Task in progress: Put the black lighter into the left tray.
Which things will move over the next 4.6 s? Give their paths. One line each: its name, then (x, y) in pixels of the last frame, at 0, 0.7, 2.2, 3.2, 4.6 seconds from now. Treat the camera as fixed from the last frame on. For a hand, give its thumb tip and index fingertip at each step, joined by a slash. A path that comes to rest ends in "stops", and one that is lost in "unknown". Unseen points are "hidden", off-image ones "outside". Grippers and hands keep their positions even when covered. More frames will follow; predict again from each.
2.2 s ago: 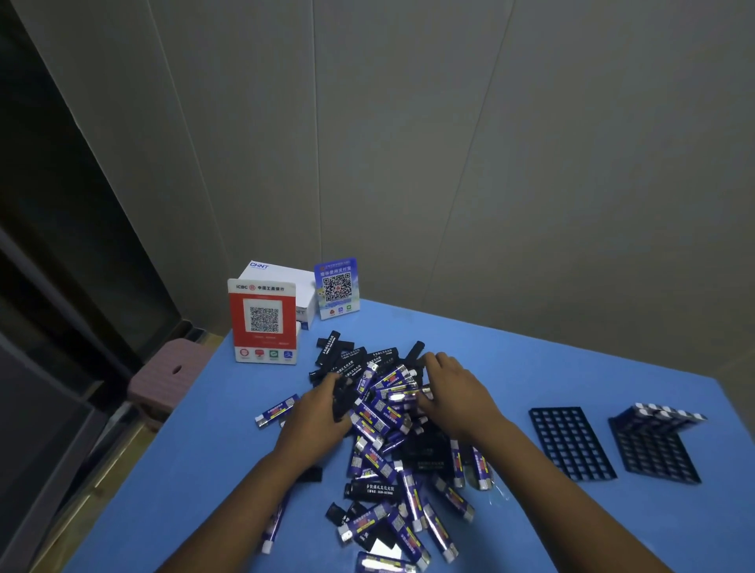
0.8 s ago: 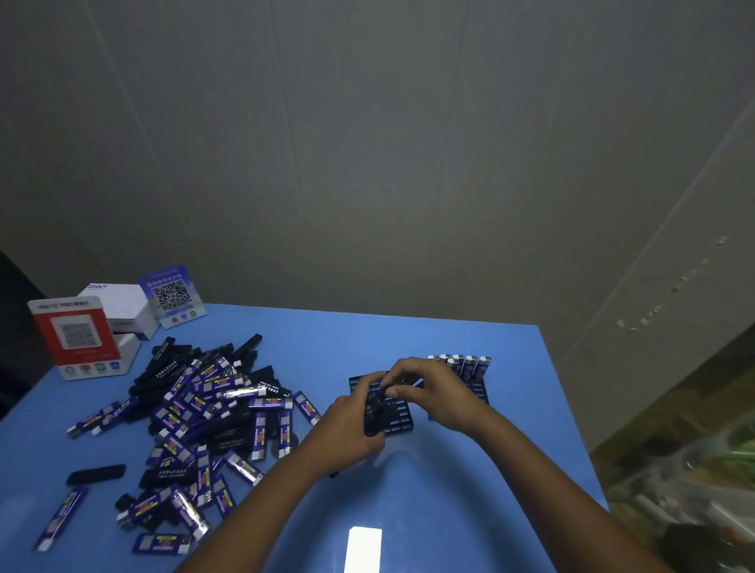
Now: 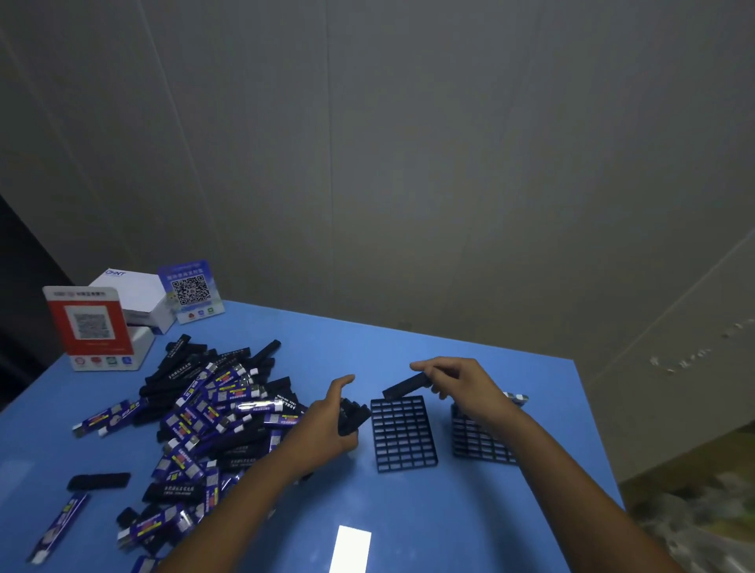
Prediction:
bunch of black lighters: (352, 417) (340, 393) (333, 389) (367, 398) (348, 387)
black lighter: (406, 385) (389, 363) (378, 386) stops
black lighter: hidden hidden hidden (385, 389) (398, 379)
left hand: (358, 433)/(356, 372) (347, 404)/(347, 351) (340, 399)/(338, 351) (384, 412)/(374, 357) (366, 402)/(358, 352)
right hand: (428, 369)/(413, 367) (394, 378)/(388, 339) (385, 386)/(383, 375) (391, 388)/(387, 381) (401, 377)/(401, 369)

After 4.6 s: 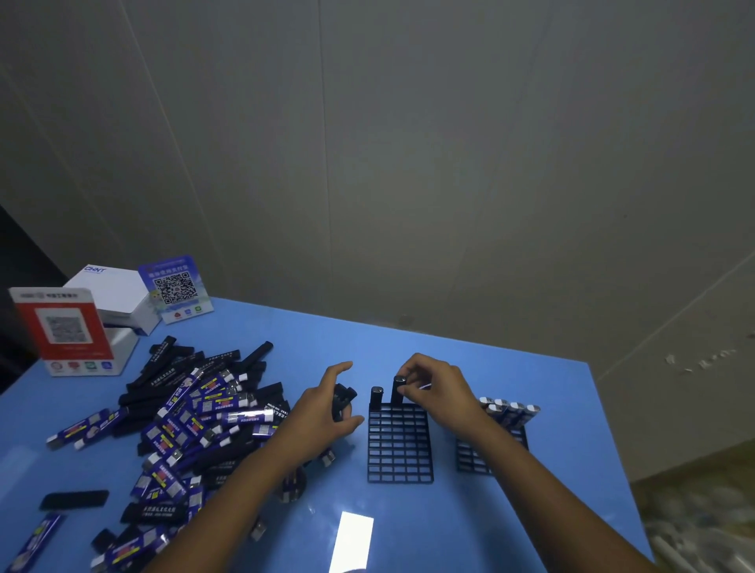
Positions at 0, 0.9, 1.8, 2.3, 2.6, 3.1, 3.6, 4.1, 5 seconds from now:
black lighter: hidden hidden (368, 396) (362, 402) (368, 392) (413, 381) (410, 381) (401, 366) (410, 369)
left hand: (361, 417)/(353, 361) (353, 412)/(344, 358) (378, 420)/(369, 356) (382, 428)/(375, 361) (375, 423)/(368, 361) (368, 417)/(360, 358) (367, 415)/(359, 358) stops
right hand: (401, 389)/(400, 381) (391, 399)/(391, 393) (378, 394)/(376, 386) (371, 402)/(367, 395) (388, 380)/(386, 377) (419, 375)/(423, 374) (429, 381)/(421, 371) (412, 382)/(411, 350) (411, 384)/(408, 348)

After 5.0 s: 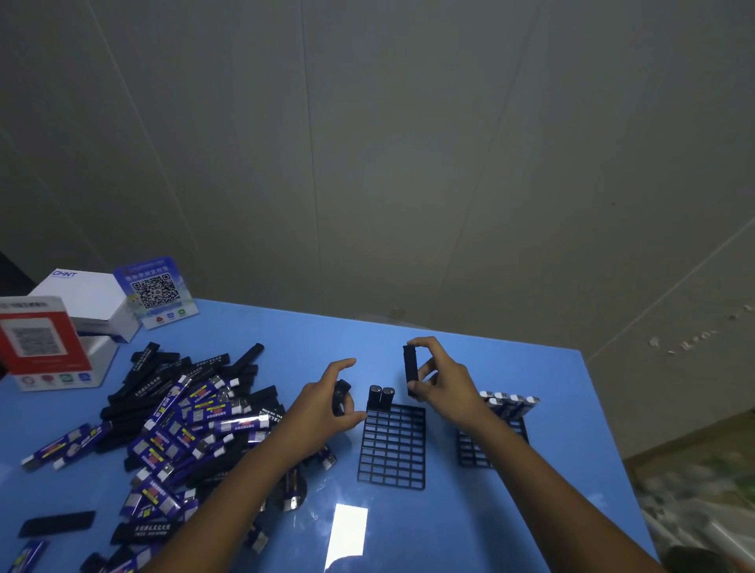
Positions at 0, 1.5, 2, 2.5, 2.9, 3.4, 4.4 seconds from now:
bunch of black lighters: (340, 396) (364, 404) (358, 409) (354, 408) (353, 407) (351, 405) (347, 406)
black lighter: (410, 367) hidden (401, 400) stops
black lighter: hidden (373, 396) (378, 393) (416, 380) (423, 347) (431, 349) (419, 396)
left hand: (365, 413)/(357, 357) (392, 425)/(381, 362) (389, 427)/(377, 361) (384, 421)/(369, 358) (384, 421)/(370, 358) (381, 419)/(367, 356) (377, 418)/(364, 358)
right hand: (412, 382)/(407, 345) (377, 399)/(370, 385) (392, 385)/(392, 377) (415, 372)/(413, 365) (434, 366)/(446, 366) (423, 369)/(429, 317) (435, 394)/(422, 382)

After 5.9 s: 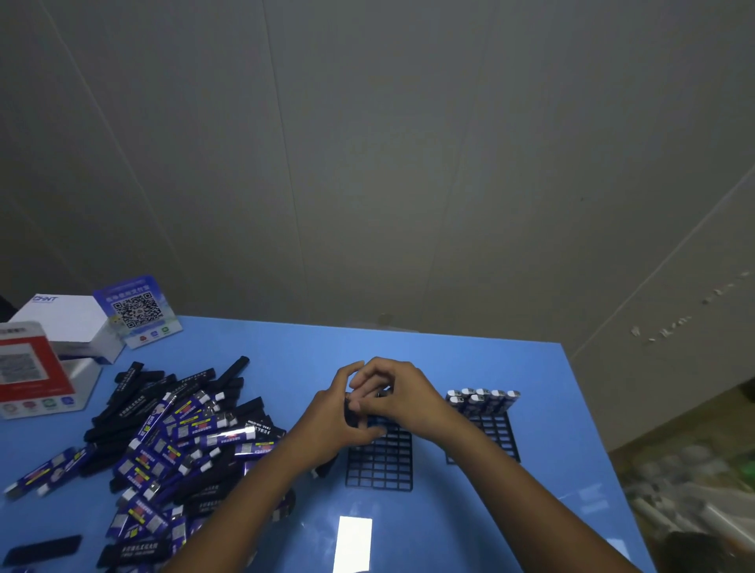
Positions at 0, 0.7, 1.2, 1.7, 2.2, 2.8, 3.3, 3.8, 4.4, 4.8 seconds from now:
black lighter: hidden (393, 354) (411, 358) (412, 394) (410, 400) hidden hidden hidden hidden hidden
black lighter: hidden (336, 419) (341, 417) (342, 420) (337, 415) (336, 411) (326, 422) (364, 390) (369, 388) (374, 401)
left hand: (385, 431)/(368, 363) (370, 426)/(351, 360) (374, 425)/(356, 360) (379, 428)/(360, 362) (376, 426)/(356, 357) (376, 430)/(349, 343) (363, 440)/(337, 353) (315, 396)/(293, 355) (313, 398)/(297, 360) (315, 407)/(295, 361)
right hand: (356, 404)/(356, 388) (407, 372)/(409, 357) (410, 373)/(405, 333) (417, 393)/(415, 382) (414, 404)/(409, 393) (344, 400)/(351, 392) (328, 421)/(328, 407) (381, 413)/(381, 398) (364, 404)/(359, 371) (365, 405)/(367, 401)

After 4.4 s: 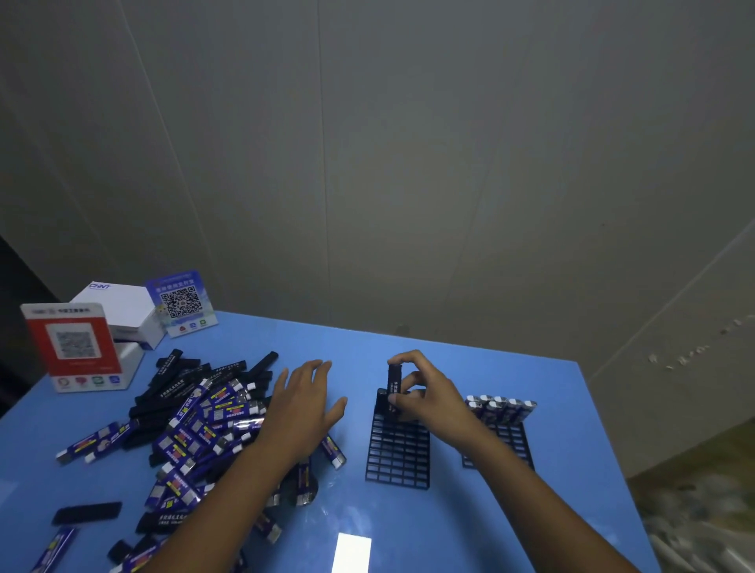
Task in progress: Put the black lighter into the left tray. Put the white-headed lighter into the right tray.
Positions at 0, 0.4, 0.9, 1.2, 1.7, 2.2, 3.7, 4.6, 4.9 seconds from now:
black lighter: (394, 385) (398, 399) (398, 395) (391, 399) (382, 408) stops
left hand: (343, 389)/(329, 355) (345, 398)/(328, 355) (348, 402)/(329, 358) (343, 397)/(324, 359) (342, 398)/(326, 359) (332, 416)/(315, 367) (145, 506)/(150, 427) (197, 487)/(209, 408) (196, 484)/(210, 423)
right hand: (391, 397)/(389, 366) (391, 400)/(394, 396) (408, 399)/(388, 392) (400, 401)/(380, 395) (396, 401)/(374, 397) (400, 413)/(402, 373) (211, 469)/(237, 404) (248, 433)/(266, 392) (260, 433)/(280, 394)

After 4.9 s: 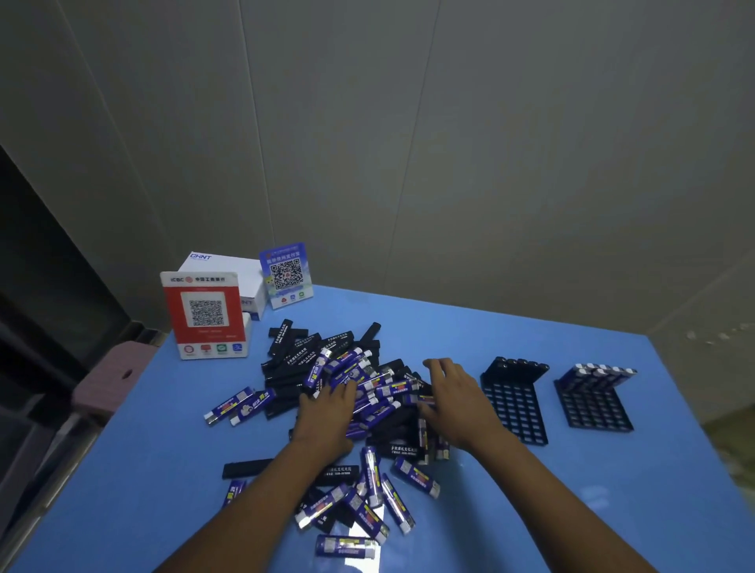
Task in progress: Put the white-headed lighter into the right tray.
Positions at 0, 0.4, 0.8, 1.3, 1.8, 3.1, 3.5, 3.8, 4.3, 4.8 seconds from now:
white-headed purple lighter: hidden hidden (351, 371) (369, 376) (454, 375) (618, 382) (631, 383) (649, 379) (643, 382) (629, 383)
purple lighter: hidden hidden hidden (363, 386) (449, 385) (569, 403) (565, 391) (584, 383) (604, 392) (599, 395)
left hand: (346, 441)/(349, 387) (348, 424)/(350, 364) (354, 403)/(348, 353) (369, 394)/(383, 362) (452, 393)/(468, 362) (564, 409)/(584, 377) (561, 394)/(586, 372) (576, 388)/(597, 363) (594, 396)/(612, 369) (589, 399)/(604, 372)
right hand: (416, 394)/(423, 360) (426, 395)/(431, 360) (424, 396)/(431, 362) (440, 387)/(444, 355) (499, 371)/(498, 357) (636, 372)/(637, 371) (642, 374)/(653, 379) (651, 371)/(664, 374) (640, 376)/(646, 374) (628, 376)/(631, 375)

